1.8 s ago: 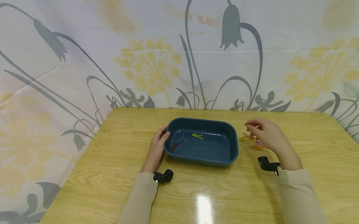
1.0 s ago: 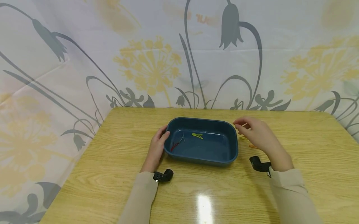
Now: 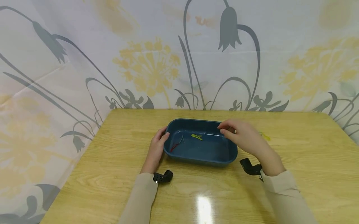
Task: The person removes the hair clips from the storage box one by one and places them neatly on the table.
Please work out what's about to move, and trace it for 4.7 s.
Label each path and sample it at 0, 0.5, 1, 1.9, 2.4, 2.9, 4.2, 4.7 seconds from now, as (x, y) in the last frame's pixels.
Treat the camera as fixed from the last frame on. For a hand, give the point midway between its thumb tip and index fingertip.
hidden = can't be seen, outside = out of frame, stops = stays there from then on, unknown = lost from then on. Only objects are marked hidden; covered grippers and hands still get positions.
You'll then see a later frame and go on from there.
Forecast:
right hand: (219, 130) (210, 134) (203, 134) (199, 133) (197, 133) (196, 137) (200, 141) (202, 139)

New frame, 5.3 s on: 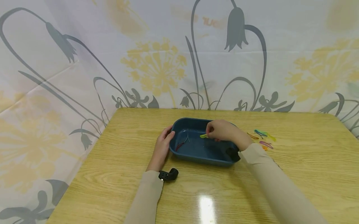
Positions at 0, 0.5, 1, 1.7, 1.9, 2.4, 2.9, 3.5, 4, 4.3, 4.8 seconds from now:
yellow-green hair clip: (204, 136) (211, 132) (215, 135) (221, 138) (222, 138) (228, 135) (231, 134) (240, 131) (244, 131) (248, 133) (249, 137)
right hand: (209, 135) (215, 132) (219, 134) (225, 138) (227, 137) (233, 134) (236, 134) (244, 131) (248, 130) (252, 131) (255, 137)

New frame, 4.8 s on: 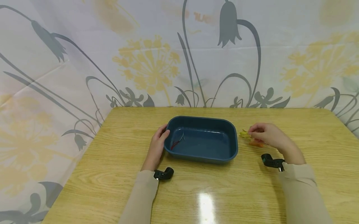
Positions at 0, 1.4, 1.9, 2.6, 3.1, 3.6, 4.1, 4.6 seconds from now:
right hand: (250, 134) (247, 140) (247, 141) (247, 141) (249, 135) (246, 130) (242, 127) (239, 127)

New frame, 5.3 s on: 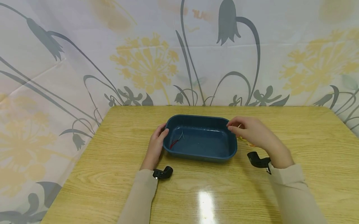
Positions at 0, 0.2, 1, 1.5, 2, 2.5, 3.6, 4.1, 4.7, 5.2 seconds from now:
light blue hair clip: (181, 137) (181, 137) (181, 137) (181, 137) (181, 137) (181, 137) (185, 139) (191, 140) (191, 138) (189, 134)
right hand: (228, 128) (224, 129) (210, 131) (202, 132) (192, 132) (187, 133) (188, 138) (193, 137) (196, 139) (195, 135)

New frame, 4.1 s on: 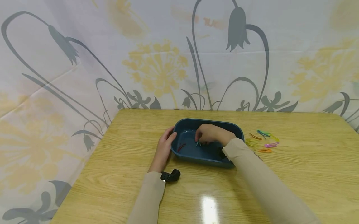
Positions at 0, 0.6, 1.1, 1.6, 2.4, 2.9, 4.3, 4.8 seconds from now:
light blue hair clip: (199, 144) (199, 142) (197, 137) (201, 137) (209, 136) (217, 136) (237, 137) (245, 134)
right hand: (201, 141) (204, 142) (203, 138) (204, 136) (212, 135) (220, 135) (240, 135) (250, 131)

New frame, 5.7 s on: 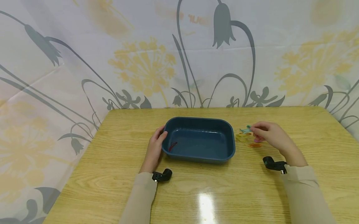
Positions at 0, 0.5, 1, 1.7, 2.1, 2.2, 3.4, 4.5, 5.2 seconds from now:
light blue hair clip: (246, 131) (249, 132) (251, 135) (252, 137) (252, 138) (252, 138) (254, 137) hidden hidden
right hand: (251, 129) (255, 131) (254, 133) (255, 136) (256, 136) (257, 136) (254, 128) (238, 127) (226, 132)

